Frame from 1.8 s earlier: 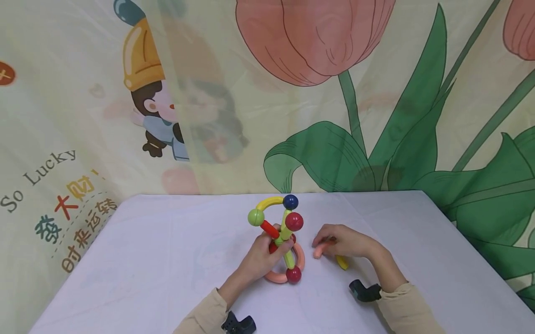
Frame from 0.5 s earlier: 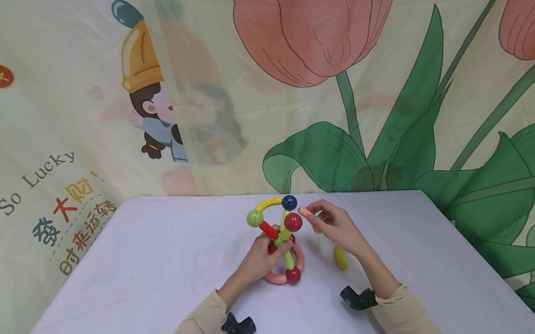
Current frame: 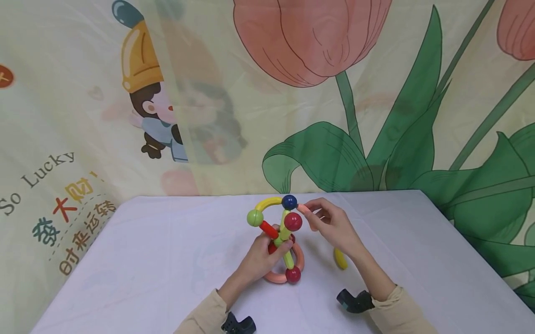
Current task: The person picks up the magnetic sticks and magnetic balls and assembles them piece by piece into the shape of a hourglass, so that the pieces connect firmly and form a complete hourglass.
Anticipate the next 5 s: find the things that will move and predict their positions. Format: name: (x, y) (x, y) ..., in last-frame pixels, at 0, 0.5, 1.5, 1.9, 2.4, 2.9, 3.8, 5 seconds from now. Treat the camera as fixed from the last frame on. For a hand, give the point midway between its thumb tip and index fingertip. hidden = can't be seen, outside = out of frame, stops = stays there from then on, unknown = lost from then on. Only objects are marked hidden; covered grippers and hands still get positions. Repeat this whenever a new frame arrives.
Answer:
pink curved magnetic stick: (308, 214) (308, 214) (306, 216) (304, 213) (303, 211) (301, 211) (295, 202) (286, 199)
left hand: (290, 240) (290, 241) (286, 238) (287, 238) (287, 238) (288, 237) (281, 226) (276, 233)
right hand: (302, 211) (303, 211) (302, 209) (304, 206) (303, 206) (300, 207) (305, 213) (332, 255)

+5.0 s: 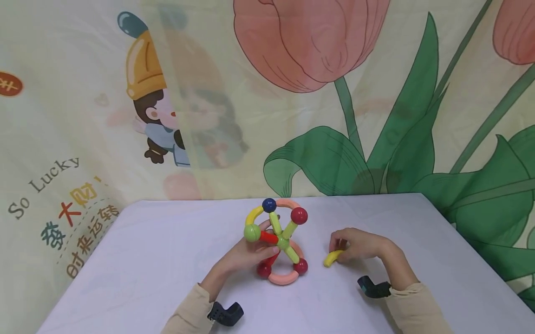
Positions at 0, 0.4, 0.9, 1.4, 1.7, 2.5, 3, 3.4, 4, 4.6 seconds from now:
yellow curved magnetic stick: (334, 255) (326, 240) (325, 229) (326, 222) (326, 224) (316, 232) (308, 236) (303, 237) (299, 240) (303, 235)
right hand: (333, 258) (324, 244) (320, 231) (320, 220) (321, 223) (310, 226) (305, 228) (301, 229) (299, 233) (304, 225)

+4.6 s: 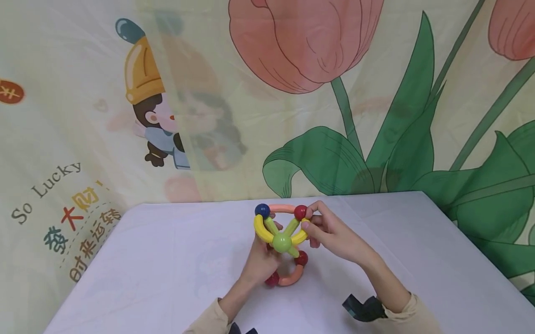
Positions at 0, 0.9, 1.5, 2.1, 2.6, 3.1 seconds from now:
left hand: (280, 235) (259, 209) (260, 209) (260, 208) (254, 205) (264, 235)
right hand: (303, 225) (300, 212) (301, 215) (301, 215) (305, 212) (300, 238)

